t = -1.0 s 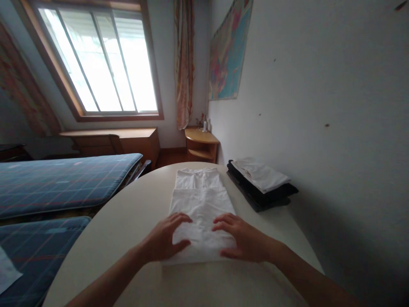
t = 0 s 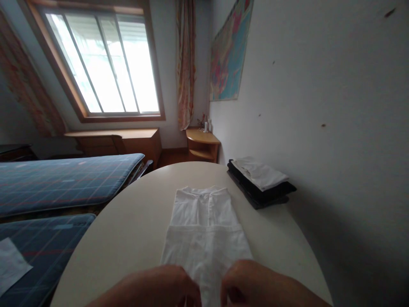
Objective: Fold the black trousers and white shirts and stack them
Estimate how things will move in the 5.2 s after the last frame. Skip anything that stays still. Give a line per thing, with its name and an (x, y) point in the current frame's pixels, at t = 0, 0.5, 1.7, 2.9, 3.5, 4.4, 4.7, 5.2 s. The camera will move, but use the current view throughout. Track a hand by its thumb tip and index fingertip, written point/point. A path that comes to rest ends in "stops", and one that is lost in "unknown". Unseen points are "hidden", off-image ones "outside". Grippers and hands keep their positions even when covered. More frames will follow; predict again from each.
white shirt: (206, 240) (206, 247) (207, 246) (205, 228) (204, 230) (204, 234) (204, 233) (203, 220)
left hand: outside (198, 242)/(198, 226) (186, 235)/(191, 225) (188, 183)/(188, 181) (181, 185)/(180, 180) (186, 223)/(184, 210) (183, 216)/(183, 205) (195, 213)/(196, 198)
right hand: outside (213, 238)/(217, 228) (219, 233)/(216, 231) (210, 183)/(211, 183) (220, 182)/(217, 180) (215, 226)/(217, 210) (216, 217)/(216, 205) (208, 209)/(207, 199)

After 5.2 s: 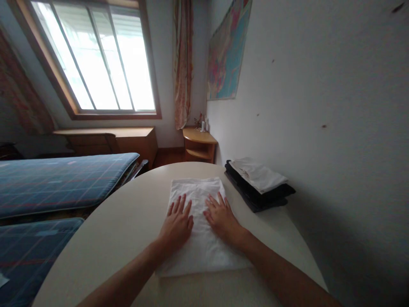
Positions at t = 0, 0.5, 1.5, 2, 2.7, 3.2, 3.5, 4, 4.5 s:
white shirt: (199, 224) (201, 224) (202, 227) (204, 249) (207, 247) (205, 246) (205, 243) (204, 236) (204, 257)
left hand: (190, 217)/(192, 201) (187, 261)/(187, 231) (161, 277)/(168, 284) outside (192, 210)/(191, 197) (186, 212)/(184, 203) (184, 207)/(182, 203) (183, 187)/(183, 186) (166, 248)/(178, 247)
right hand: (205, 212)/(204, 202) (216, 264)/(210, 234) (243, 270)/(235, 273) outside (216, 209)/(213, 197) (217, 209)/(220, 206) (220, 207)/(220, 203) (222, 188)/(221, 185) (255, 262)/(235, 258)

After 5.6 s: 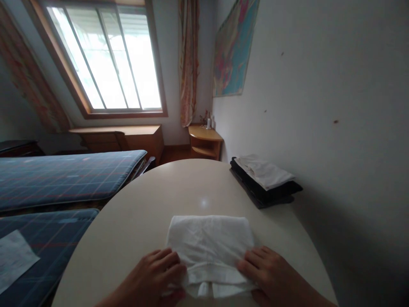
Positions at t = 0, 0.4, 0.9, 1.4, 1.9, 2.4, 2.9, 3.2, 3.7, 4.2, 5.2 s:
white shirt: (209, 253) (207, 254) (203, 223) (203, 208) stops
left hand: (178, 279)/(183, 274) (168, 221)/(176, 212) (170, 203)/(177, 200) (176, 201)/(180, 199) (177, 223)/(184, 222) (176, 220)/(181, 219) (176, 226)/(180, 227) (176, 213)/(178, 209) (187, 222)/(190, 210) (194, 204)/(190, 192) (177, 195)/(178, 185)
right hand: (262, 289)/(242, 278) (246, 295)/(221, 266) (233, 239)/(214, 228) (201, 231)/(201, 228) (212, 226)/(206, 225) (235, 222)/(226, 216) (236, 222)/(230, 220) (230, 213)/(228, 206) (198, 207)/(200, 191) (211, 203)/(216, 190) (229, 197)/(226, 187)

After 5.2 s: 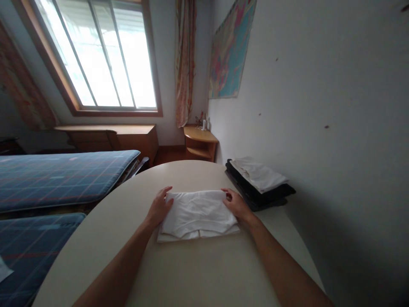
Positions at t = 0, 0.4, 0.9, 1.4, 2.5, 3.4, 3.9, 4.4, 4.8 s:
white shirt: (198, 214) (198, 213) (206, 227) (206, 237) (214, 240) (270, 172) (264, 171) (262, 176) (262, 175)
left hand: (171, 198)/(173, 188) (210, 239)/(214, 223) (195, 247)/(207, 251) (195, 244)/(199, 221) (194, 226)/(184, 212) (256, 173)/(238, 147) unknown
right hand: (224, 200)/(222, 190) (222, 197)/(222, 195) (239, 229)/(239, 229) (209, 207)/(217, 210) unknown

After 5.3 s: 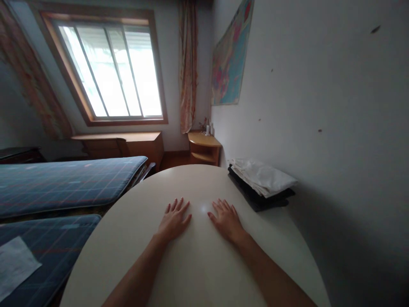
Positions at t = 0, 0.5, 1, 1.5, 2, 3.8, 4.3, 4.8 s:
white shirt: (262, 177) (262, 177) (262, 177) (259, 174) (259, 169) (162, 193) (168, 193) (171, 193)
right hand: (209, 211)/(213, 201) (211, 218)/(213, 205) (216, 213)/(216, 205) (258, 184)/(257, 181) (272, 151)/(269, 151) (153, 108)/(150, 112) (231, 144)/(233, 143) (254, 180)/(256, 182)

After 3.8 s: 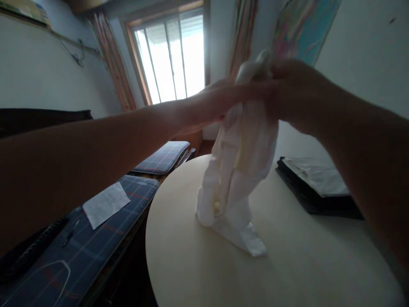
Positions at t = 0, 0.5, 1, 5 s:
white shirt: (235, 162) (233, 166) (231, 168) (273, 184)
white shirt: (316, 177) (316, 177) (318, 175) (341, 199)
black trousers: (321, 201) (321, 201) (321, 201) (351, 188)
right hand: (239, 90)/(234, 95) (296, 132)/(298, 131) (317, 179)/(320, 182) (295, 118)/(295, 87)

